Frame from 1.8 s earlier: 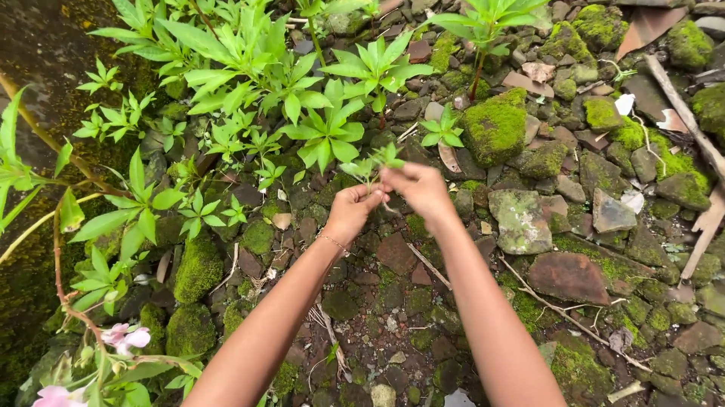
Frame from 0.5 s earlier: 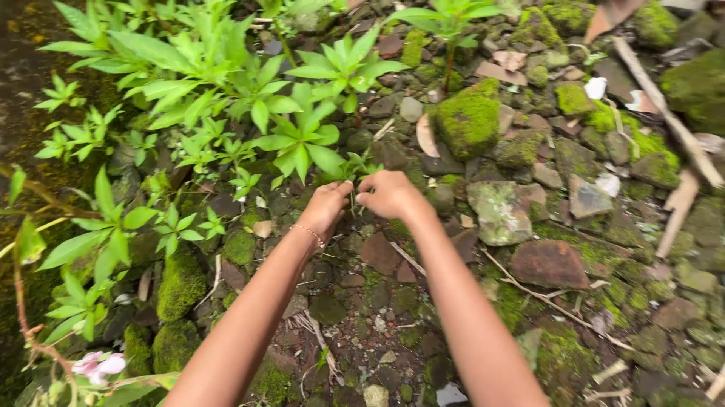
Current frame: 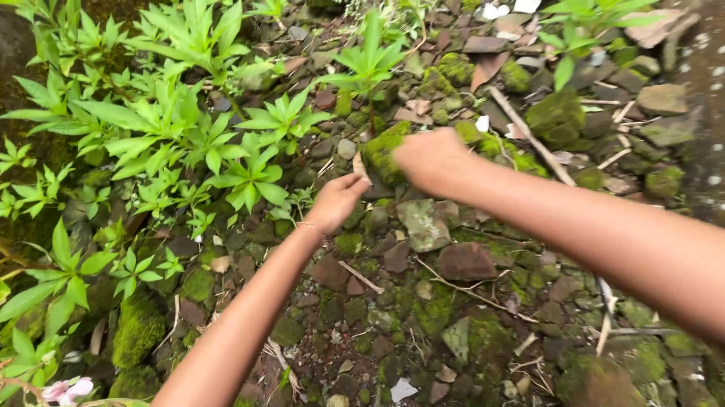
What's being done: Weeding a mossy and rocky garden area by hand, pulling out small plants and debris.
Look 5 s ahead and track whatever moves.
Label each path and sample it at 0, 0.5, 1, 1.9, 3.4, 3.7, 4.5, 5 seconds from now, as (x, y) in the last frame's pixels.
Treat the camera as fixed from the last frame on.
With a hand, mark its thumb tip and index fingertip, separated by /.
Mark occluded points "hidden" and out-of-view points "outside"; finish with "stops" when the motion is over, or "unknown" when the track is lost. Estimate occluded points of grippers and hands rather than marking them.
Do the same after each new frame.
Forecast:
left hand: (378, 181)/(371, 178) (433, 241)/(431, 218) (438, 256)/(436, 224) (443, 268)/(435, 227) (444, 270)/(436, 226) (442, 267)/(436, 219) (440, 269)/(432, 221) (438, 268)/(430, 218)
right hand: (431, 167)/(430, 174) (484, 237)/(476, 226) (472, 225)/(477, 225) (524, 229)/(518, 222) (557, 205)/(554, 202) (602, 223)/(598, 222) (590, 222)/(590, 221) (553, 246)/(556, 238)

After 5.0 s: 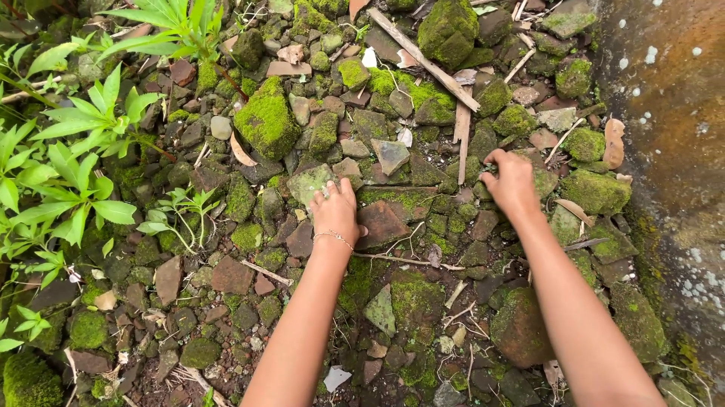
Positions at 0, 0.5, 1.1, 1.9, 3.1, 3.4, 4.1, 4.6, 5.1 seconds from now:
left hand: (363, 236)/(341, 184) (361, 235)/(338, 182) (363, 233)/(346, 192) (387, 154)/(383, 131) (392, 271)/(397, 263) (381, 272)/(395, 263) (387, 275)/(379, 232) (387, 272)/(378, 230) (385, 263)/(372, 223)
right hand: (481, 180)/(483, 169) (498, 172)/(502, 171) (509, 262)/(509, 263) (362, 266)/(351, 234) (445, 231)/(441, 223) (417, 258)/(412, 254) (403, 246)/(403, 247) (404, 241)/(408, 243) (406, 222)/(402, 222)

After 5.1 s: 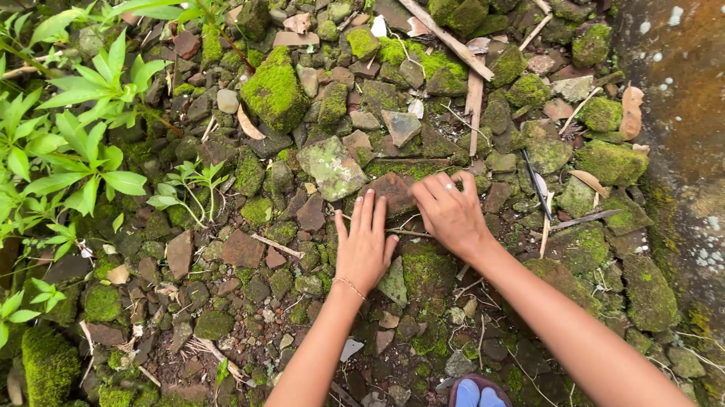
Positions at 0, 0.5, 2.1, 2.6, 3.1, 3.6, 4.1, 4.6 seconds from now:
left hand: (395, 236)/(381, 196) (379, 232)/(371, 199) (447, 153)/(485, 144) (299, 219)/(311, 188) (396, 203)/(387, 167) (395, 204)/(391, 173) (392, 206)/(384, 162) (325, 192)/(316, 149)
right hand: (416, 194)/(412, 193) (416, 187)/(406, 183) (379, 179)/(392, 156) (392, 175)/(373, 162) (429, 166)/(419, 157) (432, 169)/(427, 148) (437, 170)/(429, 150) (423, 175)/(422, 159)

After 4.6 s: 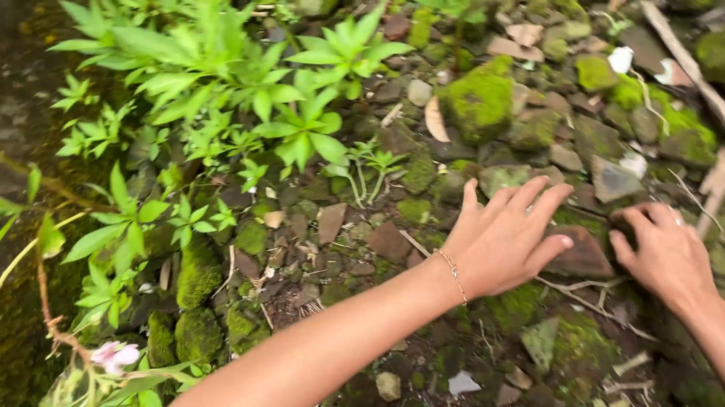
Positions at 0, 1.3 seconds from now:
left hand: (572, 239)/(569, 186) (302, 176)/(300, 175)
right hand: (619, 240)/(622, 222) (307, 201)/(308, 203)

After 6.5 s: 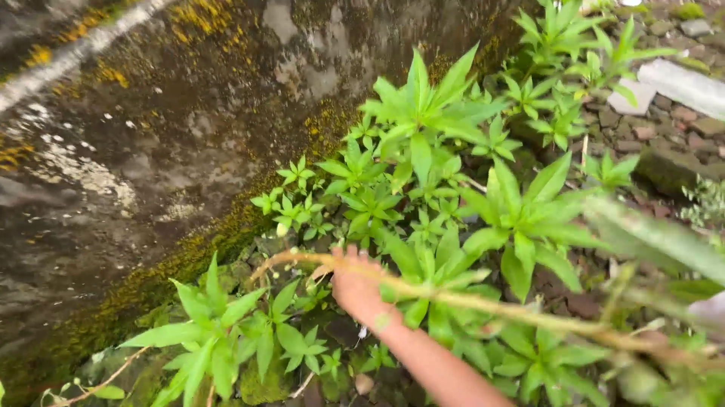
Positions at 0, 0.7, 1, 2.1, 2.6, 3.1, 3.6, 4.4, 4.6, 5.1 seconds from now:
right hand: (346, 263)/(344, 246) (382, 349)/(371, 321) (359, 378)/(341, 341) (422, 382)/(416, 362) (393, 342)/(392, 339) (364, 326)/(362, 320) (347, 296)/(349, 290) (355, 297)/(351, 293) (360, 313)/(358, 315) (328, 330)/(330, 325)

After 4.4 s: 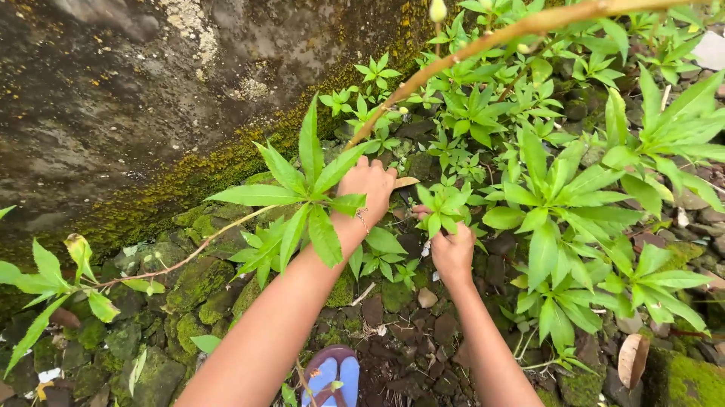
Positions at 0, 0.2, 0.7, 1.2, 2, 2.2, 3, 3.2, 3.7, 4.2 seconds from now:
low leafy green weed: (391, 265) (391, 265) (373, 267) (385, 244) (389, 273) (391, 276) hidden hidden hidden hidden
thin small-leaved weed: hidden hidden (446, 208) (446, 208) (446, 208) (446, 208) (439, 193) (429, 195) (431, 192) (455, 180)
left hand: (381, 187)/(384, 180) (379, 188)/(381, 184) (382, 190)/(381, 189) (375, 191)/(376, 187) (375, 190)/(376, 186) (365, 184)/(366, 178) (370, 175)/(366, 172) (370, 177)/(367, 172) (372, 174)/(369, 174) (361, 173)/(361, 170)
right hand: (429, 217)/(424, 213) (430, 235)/(425, 237) (376, 255)/(376, 251) (394, 247)/(390, 247) (405, 274)/(394, 274) (413, 277)/(401, 272) (421, 225)/(430, 218) (421, 222)/(426, 220) (406, 224)/(414, 218) (442, 207)/(441, 207)

